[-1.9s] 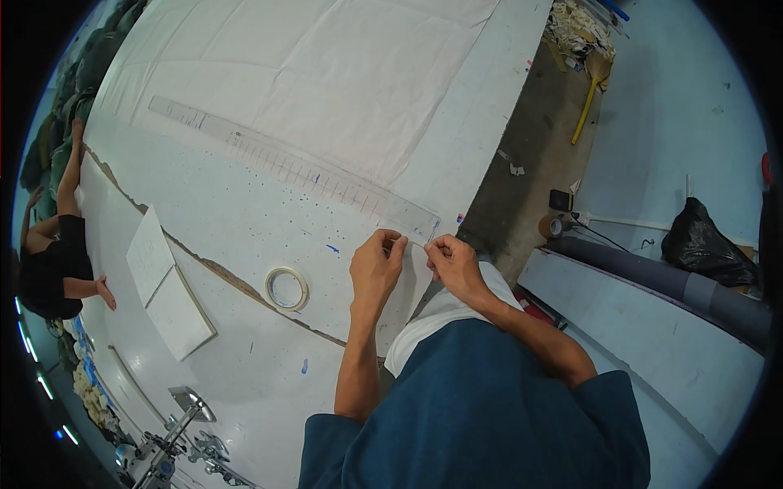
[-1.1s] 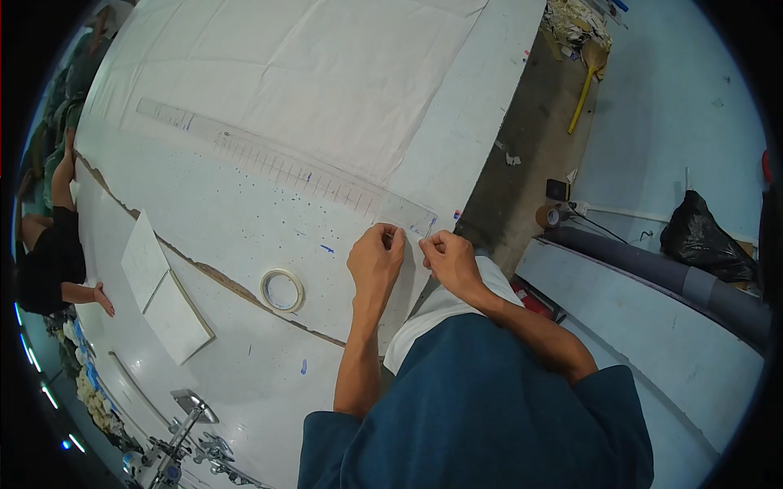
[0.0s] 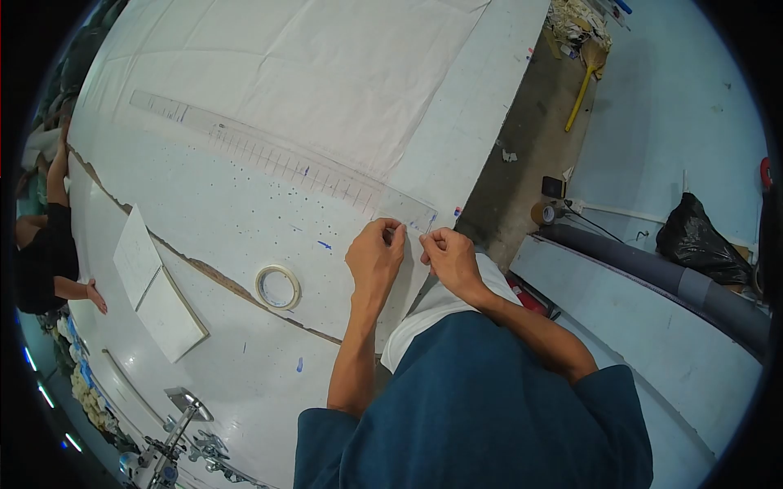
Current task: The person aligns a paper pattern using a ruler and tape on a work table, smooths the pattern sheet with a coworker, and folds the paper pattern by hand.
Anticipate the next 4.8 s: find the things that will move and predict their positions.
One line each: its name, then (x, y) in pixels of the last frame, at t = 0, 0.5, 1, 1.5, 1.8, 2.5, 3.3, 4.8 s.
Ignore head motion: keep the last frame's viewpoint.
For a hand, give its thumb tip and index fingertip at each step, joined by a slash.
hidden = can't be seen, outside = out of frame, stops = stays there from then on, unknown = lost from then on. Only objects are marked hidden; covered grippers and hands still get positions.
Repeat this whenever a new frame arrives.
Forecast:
long clear ruler: (273, 155) (273, 155) (273, 155) (273, 155) (273, 155) (261, 149) (281, 212) (217, 382)
left hand: (403, 228)/(395, 229) (403, 226)/(393, 232) (394, 226)/(386, 227) (379, 249)/(377, 241) (400, 252)/(395, 235) (458, 281)/(443, 264) (474, 294)/(460, 280) unknown
right hand: (423, 237)/(425, 247) (421, 236)/(429, 247) (424, 245)/(433, 246) (424, 266)/(424, 234) (419, 272)/(431, 251) (404, 206)/(414, 181) (500, 321)/(471, 312) unknown

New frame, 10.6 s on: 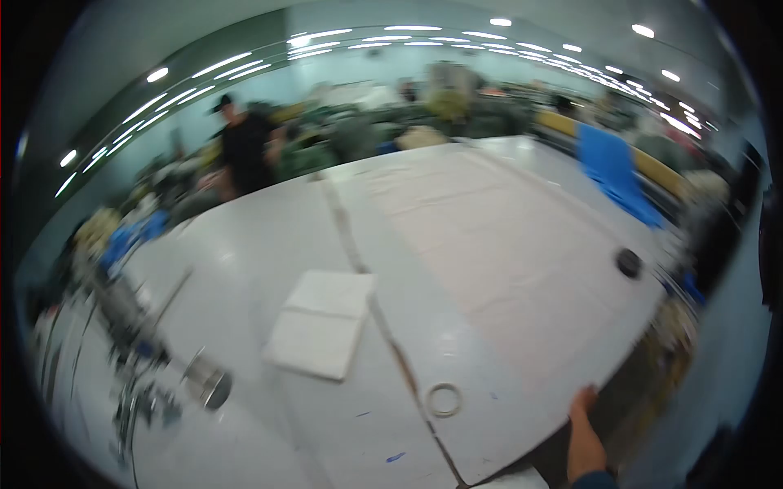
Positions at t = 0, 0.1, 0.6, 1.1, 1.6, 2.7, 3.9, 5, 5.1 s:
roll of clear tape: (443, 399) (443, 399) (443, 399) (443, 399) (443, 399) (430, 408) (347, 407) stops
large pale paper pattern sheet: (502, 238) (502, 238) (502, 238) (502, 238) (502, 238) (502, 238) (502, 238) (539, 255) (542, 256)
left hand: outside outside outside outside outside (289, 452)/(276, 453) (343, 480)/(323, 478) (570, 330)/(567, 340) (565, 335)/(562, 344)
right hand: (593, 381)/(584, 392) (595, 381)/(584, 395) (597, 380)/(585, 395) (596, 379)/(586, 395) (593, 382)/(590, 394) (438, 429)/(438, 420) (508, 470)/(506, 459) (641, 312)/(638, 311) (640, 291)/(638, 288)

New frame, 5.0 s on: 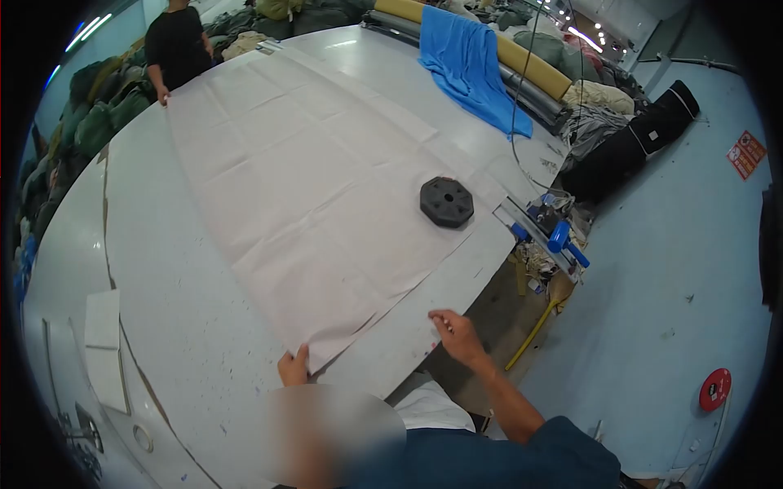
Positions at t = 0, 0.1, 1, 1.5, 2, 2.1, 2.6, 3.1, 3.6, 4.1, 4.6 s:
large pale paper pattern sheet: (312, 189) (319, 188) (333, 215) (276, 265) (248, 287) (246, 289) (252, 269) (227, 307) (219, 317) (205, 320) (206, 324)
black octagonal weight plate: (447, 202) (447, 202) (453, 241) (463, 262) (453, 240) stops
left hand: (304, 345)/(306, 353) (302, 347)/(304, 355) (230, 369)/(229, 364) (200, 430)/(197, 433) (192, 456)/(185, 462) (192, 444)/(177, 448) (211, 411)/(197, 410) (133, 443)/(134, 445) (136, 474)/(140, 476) (125, 473)/(130, 474) (130, 483)/(135, 483)
right hand: (436, 318)/(433, 313) (445, 272)/(446, 263) (462, 262)/(457, 237) (459, 265)/(466, 251) (442, 258)/(455, 238) (444, 254)/(454, 235) (386, 287)/(384, 267) stops

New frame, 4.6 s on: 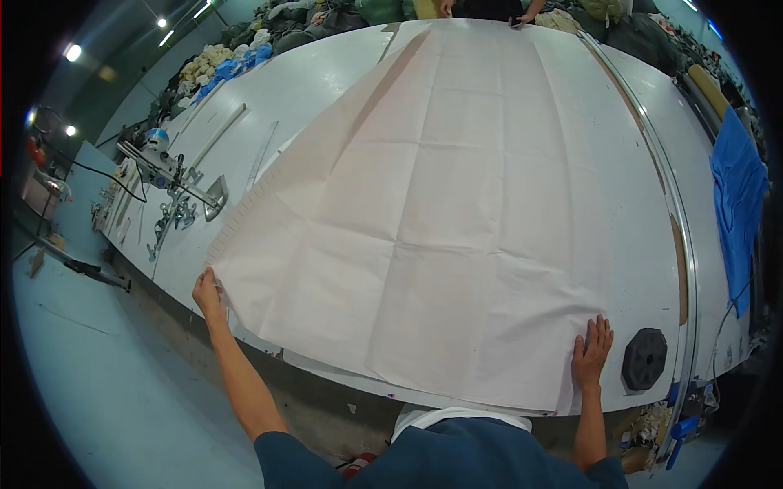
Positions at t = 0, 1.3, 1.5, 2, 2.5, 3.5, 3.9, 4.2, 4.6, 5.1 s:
large pale paper pattern sheet: (422, 232) (408, 239) (407, 239) (406, 243) (402, 245) (407, 242) (404, 242) (403, 241) (410, 255) (412, 248)
left hand: (208, 268)/(211, 270) (214, 307)/(218, 314) (215, 309)/(219, 316) stops

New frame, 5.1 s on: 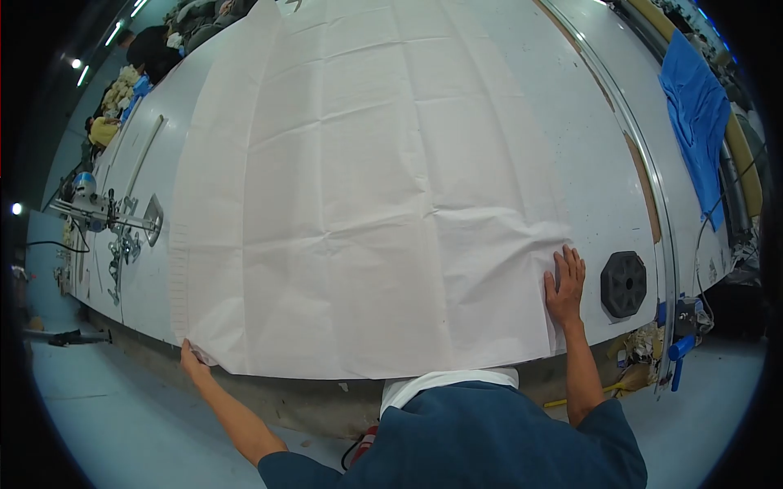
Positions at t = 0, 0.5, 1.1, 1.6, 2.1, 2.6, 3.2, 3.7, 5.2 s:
large pale paper pattern sheet: (349, 214) (360, 202) (382, 197) (387, 186) (381, 201) (422, 179) (434, 177) (463, 175) (385, 184)
left hand: (183, 337)/(188, 340) (184, 336)/(190, 344) (210, 351)/(220, 336) (255, 312)/(242, 309) (261, 311)/(246, 273) (420, 321)/(419, 273) (353, 308)/(328, 296) (453, 281)/(424, 225) (312, 345)/(323, 331)

